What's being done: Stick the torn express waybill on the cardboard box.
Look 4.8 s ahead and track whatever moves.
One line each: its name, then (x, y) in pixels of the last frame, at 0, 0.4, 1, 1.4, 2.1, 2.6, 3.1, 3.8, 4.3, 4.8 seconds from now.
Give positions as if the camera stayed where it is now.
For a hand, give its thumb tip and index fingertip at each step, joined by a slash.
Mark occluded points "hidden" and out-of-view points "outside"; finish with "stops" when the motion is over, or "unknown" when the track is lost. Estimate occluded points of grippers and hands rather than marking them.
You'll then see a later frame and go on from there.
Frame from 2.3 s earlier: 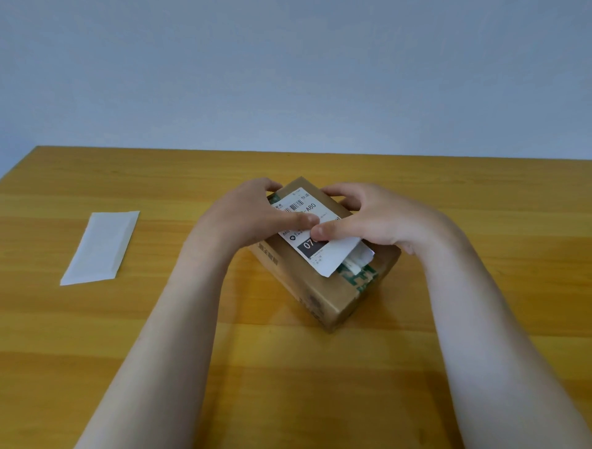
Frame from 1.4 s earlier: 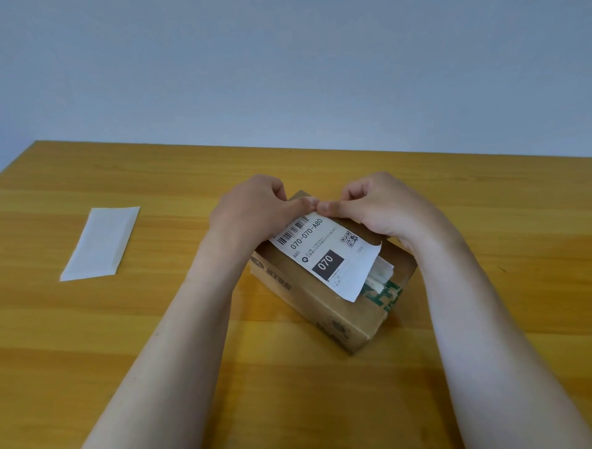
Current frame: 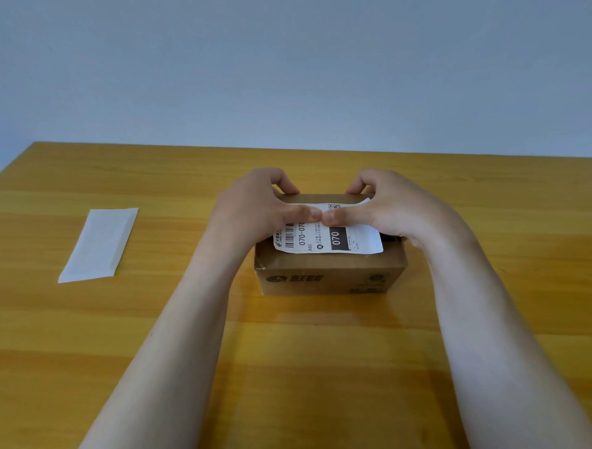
cardboard box with white waybill: (329, 243) (332, 247) (331, 233) (338, 238) (329, 229) (316, 235) (317, 241) (319, 253) (319, 267) (325, 272)
left hand: (320, 210)/(295, 198) (316, 203)/(294, 206) (317, 196)/(301, 174) (297, 184)/(304, 182) (315, 193)/(296, 167) (320, 210)/(308, 196) (321, 214)/(302, 227) (313, 202)/(284, 229) (313, 198)/(277, 231) (311, 195)/(281, 233)
right hand: (317, 219)/(345, 204) (323, 205)/(349, 206) (321, 194)/(340, 184) (333, 188)/(349, 198) (332, 198)/(368, 158) (315, 225)/(335, 173) (315, 222)/(333, 174) (313, 217)/(335, 187) (311, 209)/(337, 199) (311, 202)/(336, 205)

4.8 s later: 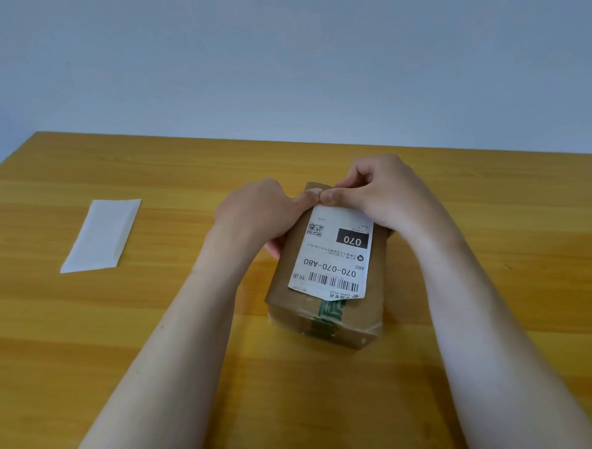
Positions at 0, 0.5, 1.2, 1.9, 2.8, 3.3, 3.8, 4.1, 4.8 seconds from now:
cardboard box with white waybill: (329, 266) (339, 235) (331, 239) (334, 261) (333, 239) (332, 245) (332, 258) (333, 261) (324, 240)
left hand: (316, 187)/(285, 226) (319, 182)/(289, 161) (328, 204)/(303, 168) (320, 192)/(305, 191) (334, 216)/(299, 164) (323, 204)/(302, 181) (321, 193)/(297, 193) (321, 191)/(297, 195) (300, 165)/(289, 165)
right hand: (316, 195)/(341, 198) (323, 203)/(338, 154) (314, 217)/(334, 167) (317, 204)/(349, 193) (321, 242)/(325, 158) (311, 218)/(328, 170) (309, 206)/(329, 179) (310, 203)/(331, 182) (312, 192)/(322, 149)

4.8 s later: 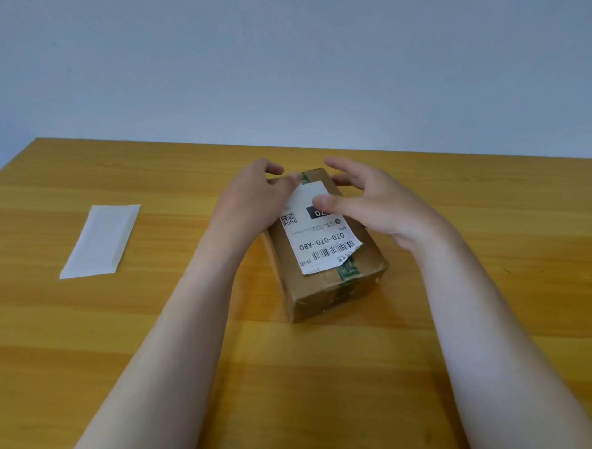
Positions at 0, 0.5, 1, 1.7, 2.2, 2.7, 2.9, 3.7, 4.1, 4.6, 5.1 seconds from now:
cardboard box with white waybill: (323, 244) (324, 243) (329, 260) (335, 276) (320, 264) (321, 238) (326, 241) (333, 250) (319, 230) (315, 244) (316, 255)
left hand: (299, 170)/(288, 170) (331, 223)/(299, 176) (328, 221)/(294, 197) (325, 194)/(292, 206) (303, 182)/(280, 196) (317, 198)/(292, 176) (322, 206)/(296, 193) (307, 195)/(285, 207) (281, 178)/(270, 188) (321, 211)/(305, 203) (320, 202)/(288, 218)
right hand: (311, 197)/(320, 155) (313, 243)/(312, 165) (307, 236)/(310, 175) (309, 209)/(320, 192) (338, 172)/(327, 173) (312, 210)/(331, 190) (314, 221)/(332, 199) (322, 196)/(331, 208) (332, 175)/(356, 153) (315, 231)/(326, 188) (313, 221)/(334, 196)

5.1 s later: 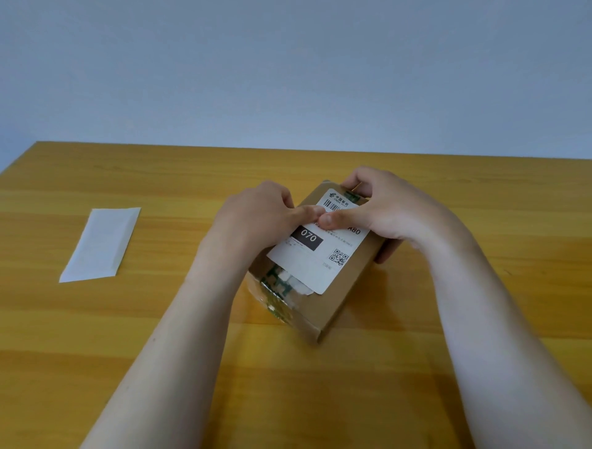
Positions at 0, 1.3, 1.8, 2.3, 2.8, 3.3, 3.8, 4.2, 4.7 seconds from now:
cardboard box with white waybill: (316, 257) (325, 284) (337, 247) (328, 237) (328, 242) (331, 255) (351, 239) (344, 241) (338, 245)
left hand: (321, 205)/(288, 221) (320, 198)/(294, 248) (286, 170)/(274, 201) (323, 199)/(301, 185) (319, 190)/(290, 183) (300, 177)/(284, 193) (328, 190)/(297, 176) (337, 222)/(280, 170) (322, 195)/(304, 180)
right hand: (313, 224)/(334, 198) (311, 206)/(336, 214) (336, 164)/(338, 152) (318, 219)/(346, 162) (322, 191)/(343, 175) (335, 178)/(343, 191) (333, 188)/(344, 163) (341, 229)/(344, 171) (327, 196)/(348, 181)

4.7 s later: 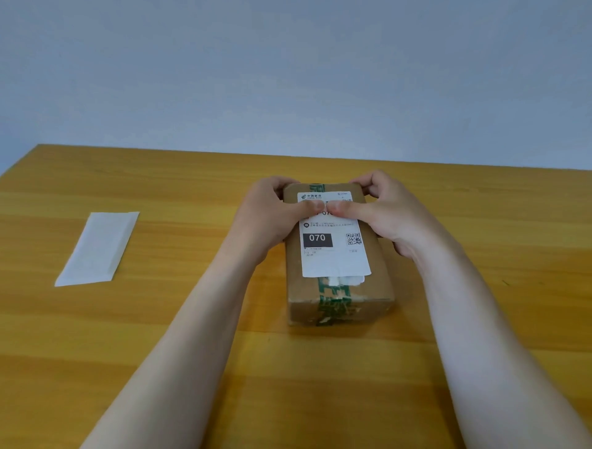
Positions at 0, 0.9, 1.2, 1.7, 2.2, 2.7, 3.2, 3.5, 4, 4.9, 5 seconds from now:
cardboard box with white waybill: (336, 253) (340, 238) (334, 238) (335, 238) (336, 240) (334, 242) (320, 234) (320, 234) (325, 238) stops
left hand: (320, 202)/(303, 187) (330, 199)/(325, 174) (325, 202)/(327, 201) (334, 223)/(333, 207) (329, 261)/(325, 186) (315, 268)/(303, 180) (322, 202)/(326, 199) (320, 205)/(322, 204) (323, 223)/(323, 186) (304, 251)/(309, 175) (305, 253)/(310, 175)
right hand: (326, 203)/(347, 188) (333, 207)/(342, 163) (326, 205)/(331, 198) (328, 229)/(324, 207) (352, 260)/(325, 190) (358, 273)/(342, 179) (327, 207)/(326, 201) (323, 210)/(321, 203) (316, 229)/(317, 191) (330, 245)/(339, 169) (339, 253)/(344, 170)

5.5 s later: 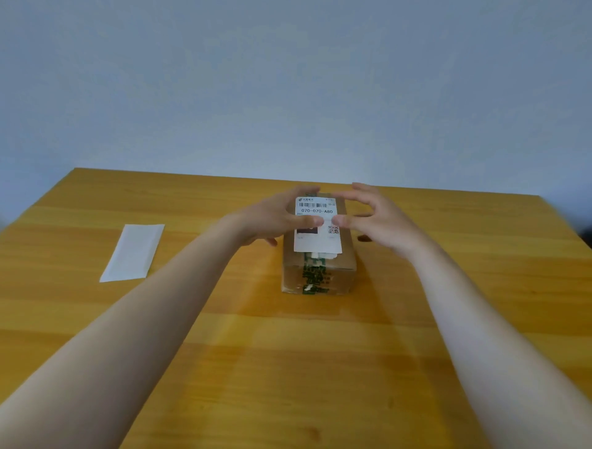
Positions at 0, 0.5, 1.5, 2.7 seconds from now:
left hand: (322, 220)/(317, 190) (317, 220)/(317, 219) (310, 249)/(304, 198) (299, 256)/(302, 195)
right hand: (329, 217)/(329, 190) (317, 219)/(317, 213) (319, 253)/(322, 197) (332, 253)/(339, 199)

